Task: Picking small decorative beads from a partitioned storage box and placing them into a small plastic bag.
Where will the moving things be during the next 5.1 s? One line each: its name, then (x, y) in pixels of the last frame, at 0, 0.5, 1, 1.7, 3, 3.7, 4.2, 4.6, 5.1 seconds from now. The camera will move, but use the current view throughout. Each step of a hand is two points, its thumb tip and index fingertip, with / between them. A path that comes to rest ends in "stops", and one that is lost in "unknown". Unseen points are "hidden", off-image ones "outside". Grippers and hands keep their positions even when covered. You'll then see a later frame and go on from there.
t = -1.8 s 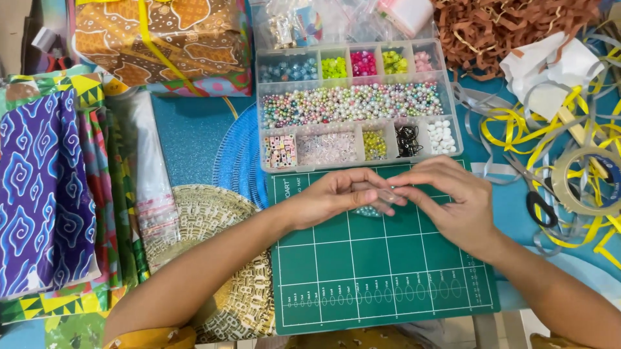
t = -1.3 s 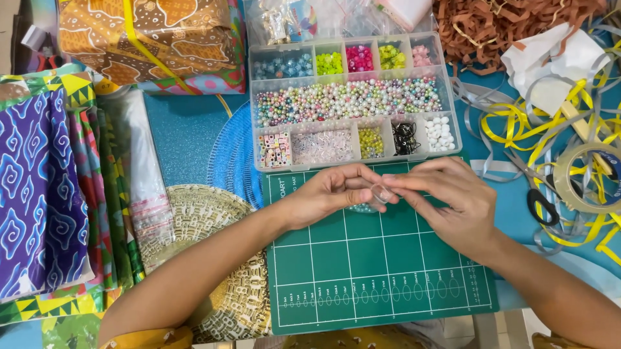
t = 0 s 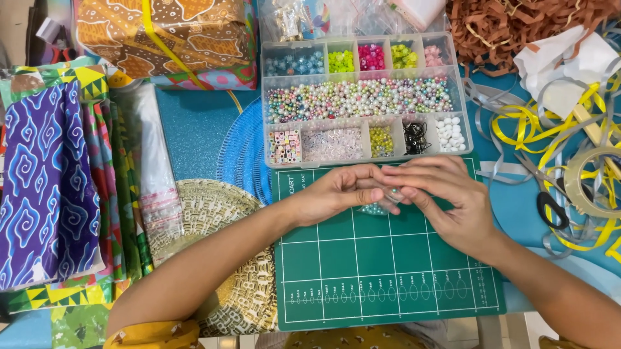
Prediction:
small blue pearl bead: hidden hidden hidden hidden hidden (397, 173) (397, 188) (404, 190) hidden
right hand: (405, 188)/(390, 181) (381, 153)/(368, 152) (275, 111)/(267, 108) (290, 97)/(274, 103) (292, 103)/(271, 91) (402, 180)/(398, 160) (407, 194)/(402, 181) (411, 195)/(405, 179) (406, 165)/(392, 154)

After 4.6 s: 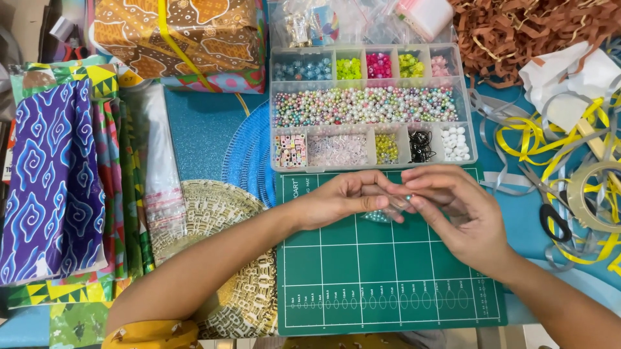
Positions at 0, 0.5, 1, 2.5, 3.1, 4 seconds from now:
small blue pearl bead: hidden hidden hidden hidden (409, 164) (410, 198)
right hand: (416, 203)/(410, 187) (411, 173)/(398, 162) (353, 96)/(341, 91) (285, 107)/(283, 101) (411, 174)/(402, 159) (418, 197)/(407, 186)

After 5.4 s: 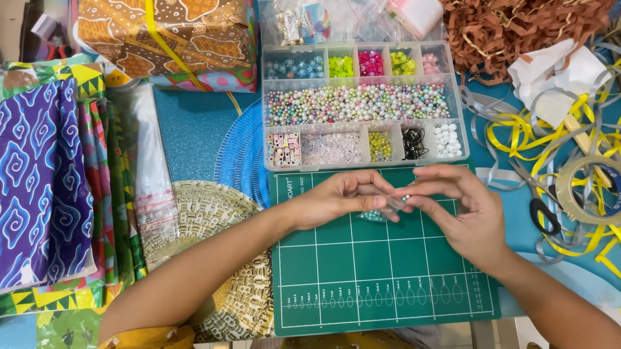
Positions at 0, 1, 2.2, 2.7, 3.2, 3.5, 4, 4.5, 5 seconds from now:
right hand: (416, 199)/(419, 173) (402, 116)/(405, 86) (290, 117)/(281, 106) (281, 105)/(278, 105) (280, 109)/(279, 112) (280, 112)/(282, 116) (279, 123)/(279, 117) (283, 95)/(279, 109) (288, 101)/(273, 95)

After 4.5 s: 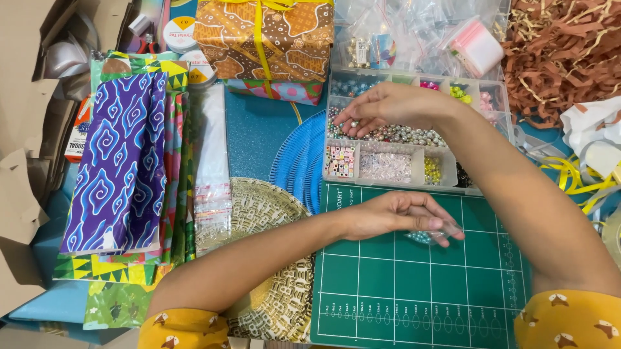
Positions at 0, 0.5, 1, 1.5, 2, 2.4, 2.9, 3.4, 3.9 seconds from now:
right hand: (351, 112)/(341, 124) (353, 118)/(339, 111) (337, 131)/(334, 135) (341, 133)/(337, 135) (348, 140)/(342, 132) (355, 127)/(349, 119) (453, 193)/(444, 181) (468, 220)/(457, 212) (468, 219)/(460, 211)

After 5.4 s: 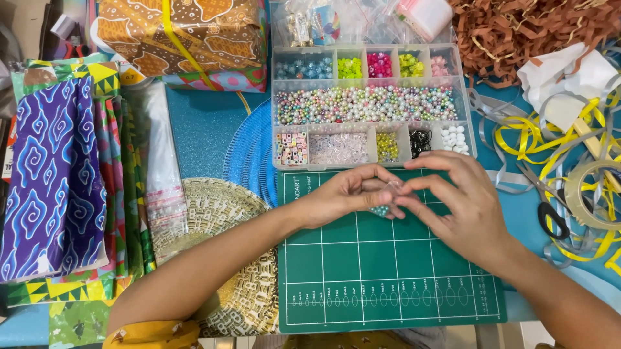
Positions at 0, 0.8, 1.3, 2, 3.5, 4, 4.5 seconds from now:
pinch of small pearl beads: hidden hidden hidden hidden hidden (331, 113) (408, 183)
left hand: (388, 198)/(401, 189) (383, 193)/(407, 200) (386, 198)/(410, 192) stops
right hand: (400, 198)/(403, 188) (402, 202)/(400, 197) (406, 197)/(403, 187) (301, 104)/(303, 109) (303, 114)/(302, 116) (328, 121)/(327, 114) (416, 183)/(408, 177)

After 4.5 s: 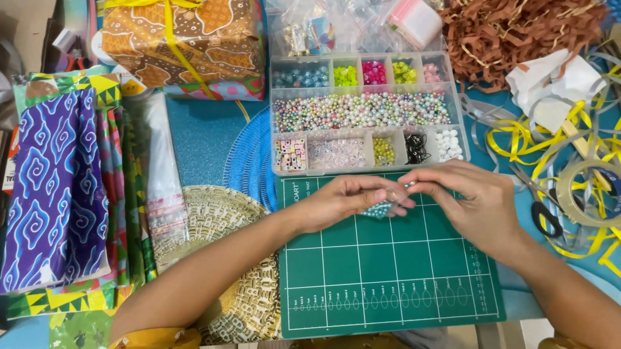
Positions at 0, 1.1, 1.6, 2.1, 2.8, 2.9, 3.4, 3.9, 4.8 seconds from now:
right hand: (415, 185)/(407, 180) (405, 184)/(395, 178) (407, 179)/(392, 170) (369, 107)/(360, 95) (299, 108)/(289, 114) (299, 110)/(290, 115) (297, 106)/(291, 111) (282, 119)/(285, 123) (282, 111)/(283, 120)

